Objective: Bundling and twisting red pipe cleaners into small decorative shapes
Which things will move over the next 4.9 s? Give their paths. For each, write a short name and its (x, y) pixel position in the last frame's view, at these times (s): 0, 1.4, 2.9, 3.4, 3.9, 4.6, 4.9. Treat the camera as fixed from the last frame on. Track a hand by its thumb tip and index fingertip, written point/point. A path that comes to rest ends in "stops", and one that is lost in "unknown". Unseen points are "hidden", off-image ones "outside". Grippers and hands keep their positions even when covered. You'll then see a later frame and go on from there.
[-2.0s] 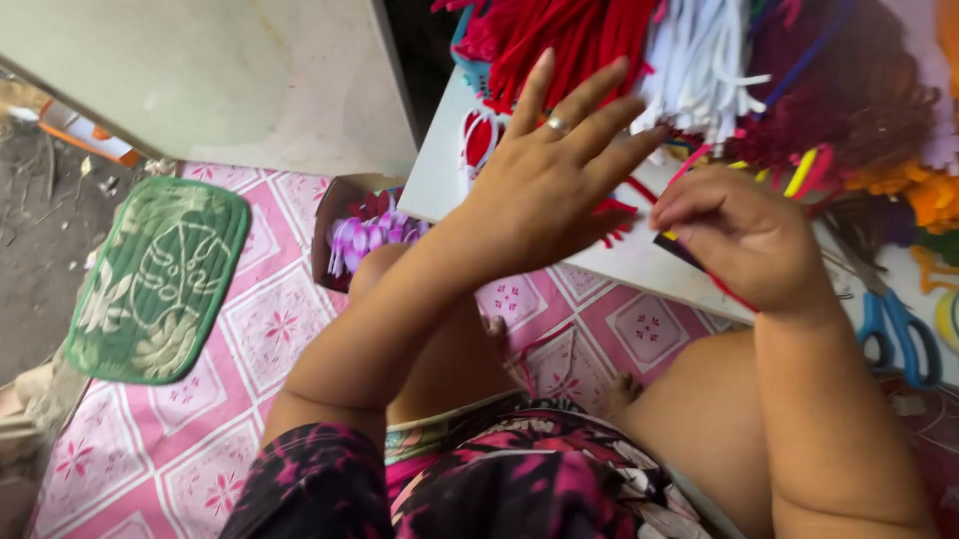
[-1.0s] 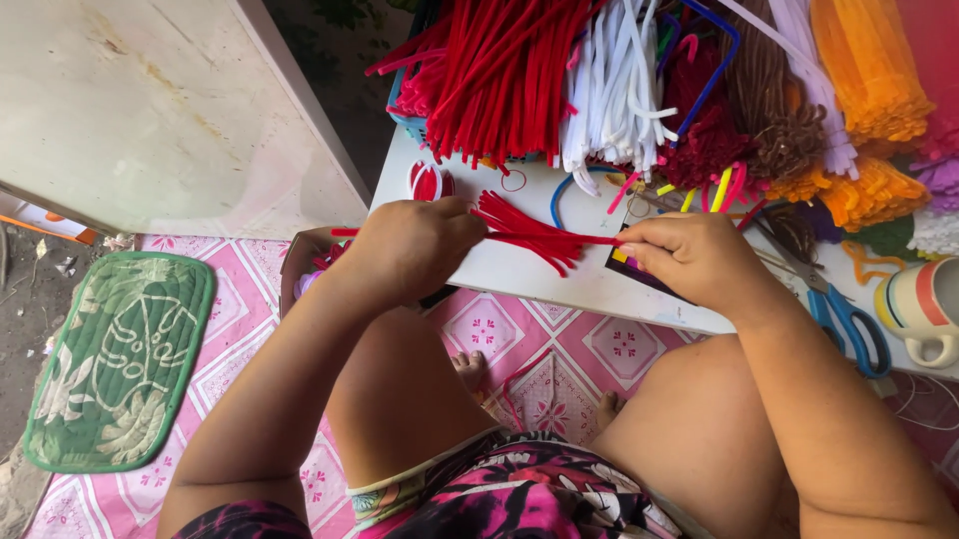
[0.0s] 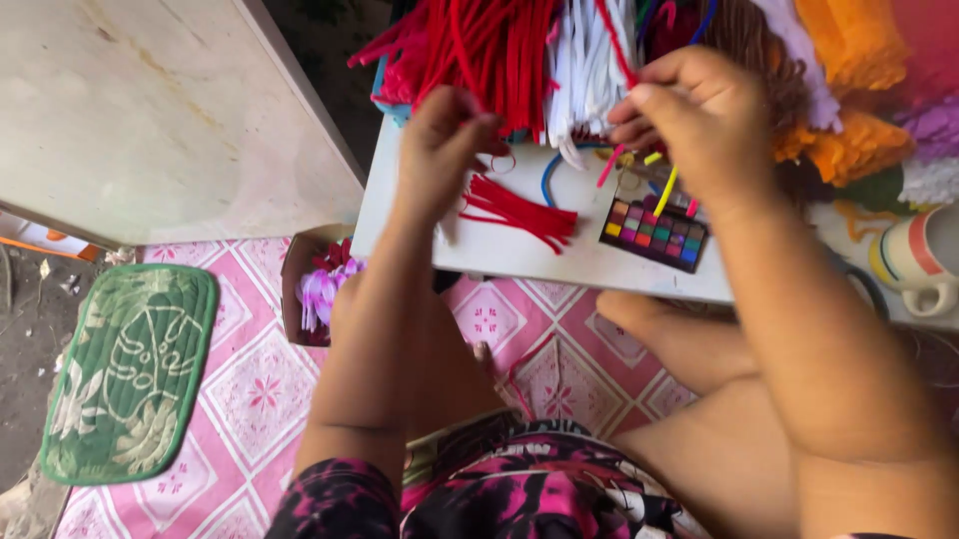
red pipe cleaner: (611, 37) (485, 159) (515, 197) stops
left hand: (491, 119)/(482, 122) (498, 172)/(500, 162) (515, 189)/(513, 187) (513, 189)/(516, 180) (517, 182)/(513, 185) (510, 173)/(504, 183) (512, 170)/(506, 181)
right hand: (636, 91)/(636, 83) (548, 197)/(550, 225) (545, 207)/(541, 200) (537, 212)/(534, 208) (516, 199)/(510, 209) (529, 211)/(522, 224) (522, 207)/(520, 227)

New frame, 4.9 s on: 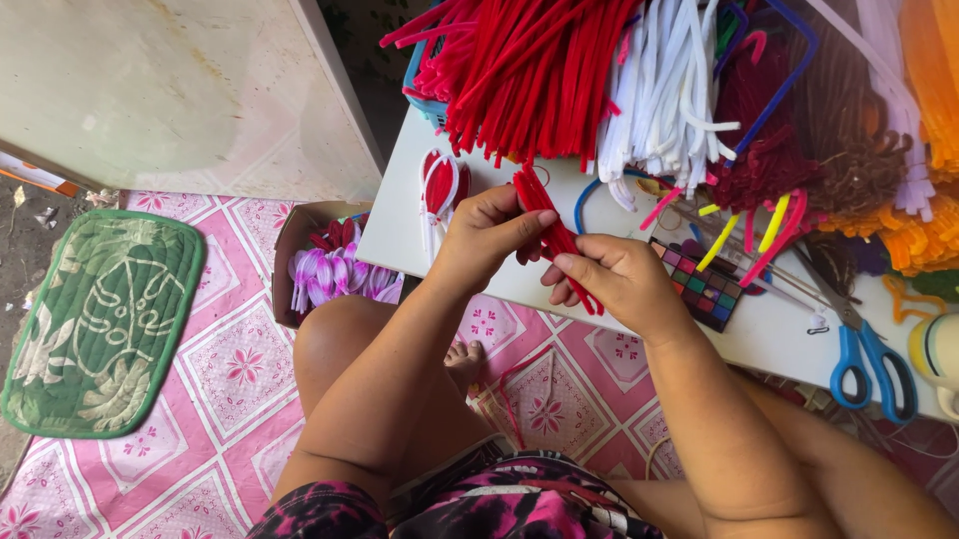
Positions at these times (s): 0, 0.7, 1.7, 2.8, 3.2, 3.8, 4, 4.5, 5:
red pipe cleaner: (557, 240) (600, 270) (625, 264) (626, 270) (611, 249) (560, 198) (552, 198) (577, 216) (572, 213)
white pipe cleaner: hidden hidden hidden hidden hidden hidden hidden (658, 271) (609, 270)
left hand: (555, 214)/(545, 223) (599, 253)/(603, 251) (617, 258)/(611, 260) (644, 237)/(635, 245) (626, 239)/(619, 240) (580, 202)/(577, 218) (571, 203)/(572, 214) (588, 221)/(598, 223) (574, 222)/(560, 239)
right hand: (557, 253)/(551, 272) (610, 283)/(621, 306) (634, 271)/(624, 274) (647, 242)/(646, 255) (588, 271)/(575, 289) (631, 129)/(628, 136) (632, 139)/(623, 145) (635, 261)/(647, 239) (578, 221)/(586, 211)

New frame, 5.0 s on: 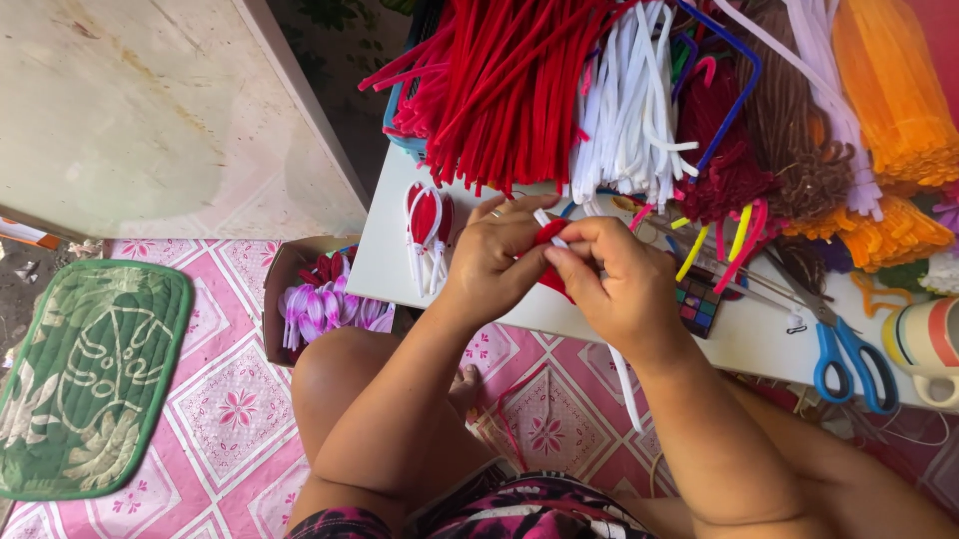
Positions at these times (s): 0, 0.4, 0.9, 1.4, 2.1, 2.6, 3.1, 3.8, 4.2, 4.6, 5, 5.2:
red pipe cleaner: (551, 240) (545, 237) (470, 195) (534, 237) (556, 264) (578, 277) (577, 328) (567, 342) (560, 346) (559, 356) (583, 341) (592, 327)
white pipe cleaner: (590, 292) (566, 266) (587, 230) (586, 300) (560, 273) (616, 246) (612, 312) (600, 313) (742, 275) (728, 263) (634, 295) (611, 302)
left hand: (554, 248)/(542, 265) (547, 245)/(541, 244) (469, 200)/(457, 227) (531, 246)/(524, 248) (545, 266)/(540, 269) (574, 293)/(565, 297) (591, 337)/(584, 347) (591, 325)/(593, 336) (585, 328)/(590, 334) (597, 342)/(604, 342) (611, 333)/(609, 336) (601, 323)/(593, 325)
right hand: (557, 248)/(564, 238) (560, 271)/(564, 252) (766, 251)/(765, 237) (619, 209)/(596, 199) (551, 213)/(532, 209) (754, 154)/(734, 144) (603, 324)/(598, 299) (610, 324)/(623, 324) (597, 320)/(614, 324) (612, 329)/(607, 328) (615, 322)/(625, 345) (620, 317)/(617, 331)

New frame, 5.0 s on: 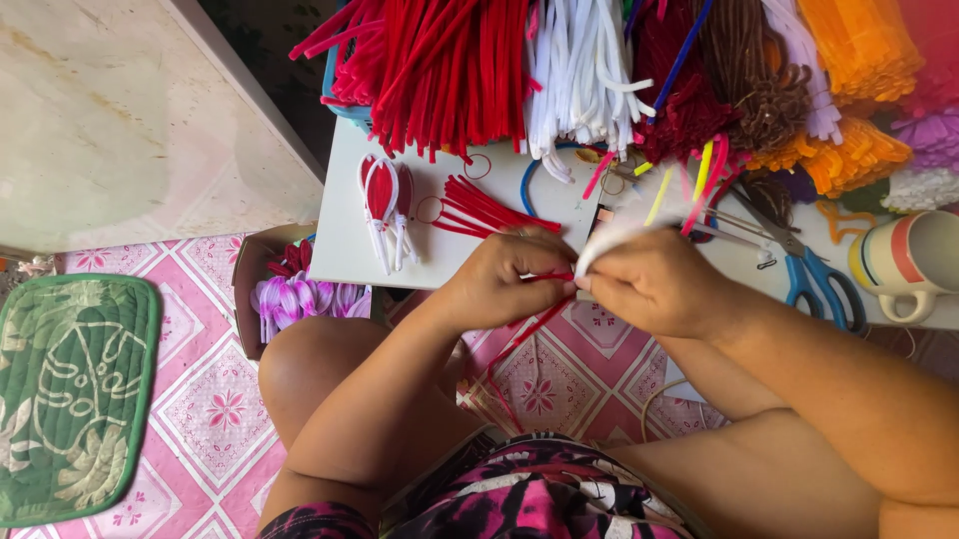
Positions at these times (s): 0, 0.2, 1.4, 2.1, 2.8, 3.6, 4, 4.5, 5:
red pipe cleaner: (551, 299) (559, 284) (559, 258) (558, 247) (562, 250) (578, 257) (559, 260) (542, 275) (536, 284)
white pipe cleaner: (599, 247) (577, 257) (565, 234) (556, 228) (559, 222) (584, 228) (557, 228) (542, 271) (530, 306)
left hand: (578, 288)/(577, 292) (568, 279)/(560, 283) (559, 237)/(542, 245) (524, 242)/(520, 237) (549, 251)/(545, 249) (567, 263)/(558, 261) (585, 273)/(599, 272) (520, 283)/(513, 275) (555, 287)/(560, 309)
right hand: (583, 277)/(595, 299) (588, 271)/(587, 285) (577, 246)/(573, 243) (585, 233)/(582, 237) (576, 232)/(582, 249) (541, 294)/(524, 289) (533, 302)/(518, 330) (558, 289)/(576, 288) (555, 262)/(536, 246)

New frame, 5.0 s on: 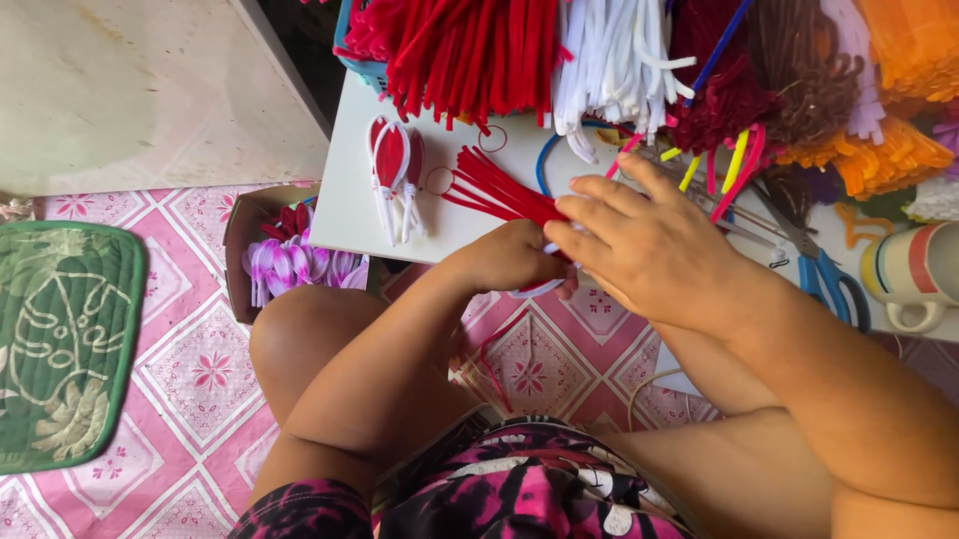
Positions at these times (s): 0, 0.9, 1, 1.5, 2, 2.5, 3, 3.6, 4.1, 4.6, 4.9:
red pipe cleaner: (548, 268) (530, 291) (532, 285) (529, 289) (537, 275) (591, 265) (579, 247) (562, 223) (543, 270) (551, 325) (557, 305)
white pipe cleaner: (539, 289) (516, 308) (515, 305) (515, 308) (548, 280) (585, 251) (587, 224) (572, 199) (567, 236) (551, 338) (554, 312)
left hand: (567, 271)/(570, 294) (581, 277)/(583, 293) (558, 256)/(560, 270) (574, 267)/(580, 276) (584, 250)/(588, 263) (582, 271)/(563, 275) (577, 239)/(567, 240) (565, 216)/(553, 230) (574, 239)/(583, 254) (593, 301)/(570, 309) (583, 288)/(581, 291)
right hand: (574, 246)/(556, 228) (580, 254)/(573, 252) (583, 250)/(577, 250) (581, 251)/(581, 258) (611, 225)/(610, 224) (581, 227)/(584, 217) (599, 224)/(606, 237) (585, 202)/(584, 206) (589, 222)/(585, 231) (614, 305)/(633, 305) (604, 287)/(622, 289)

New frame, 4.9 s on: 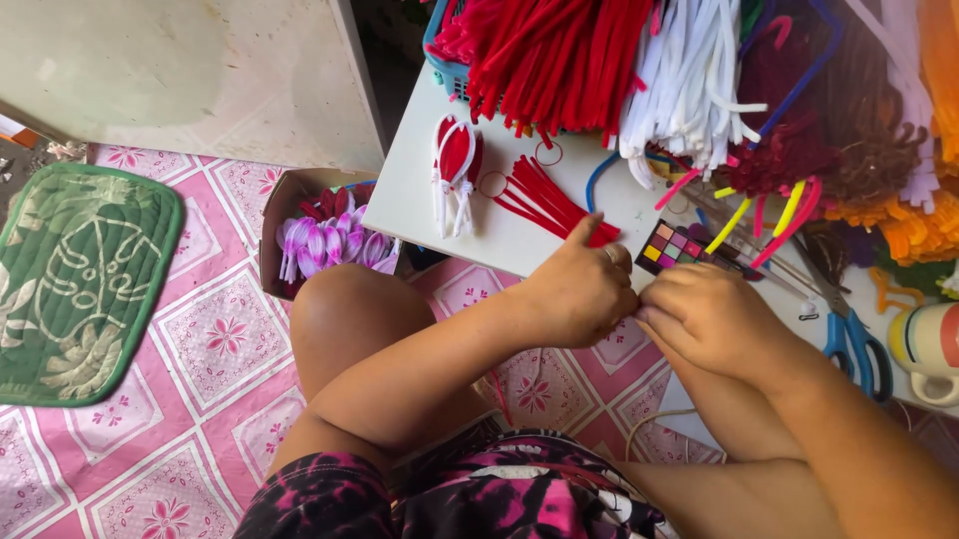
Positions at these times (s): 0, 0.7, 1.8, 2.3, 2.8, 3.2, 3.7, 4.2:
red pipe cleaner: (603, 317) (631, 262) (624, 301) (618, 297) (456, 153) (465, 150) stops
white pipe cleaner: (601, 324) (629, 249) (629, 312) (619, 316) (455, 202) (479, 189) stops
left hand: (618, 309)/(615, 312) (627, 273)/(628, 274) (641, 301)/(642, 299) (637, 280)/(630, 282) (448, 122)/(439, 111) (436, 98)/(426, 103) (506, 42)/(500, 26) (526, 118)/(523, 111)
right hand: (640, 311)/(656, 316) (640, 233)/(645, 238) (665, 279)/(650, 263) (664, 256)/(649, 240) (714, 227)/(689, 213) (728, 201)/(713, 192) (583, 99)/(587, 77) (630, 114)/(617, 99)

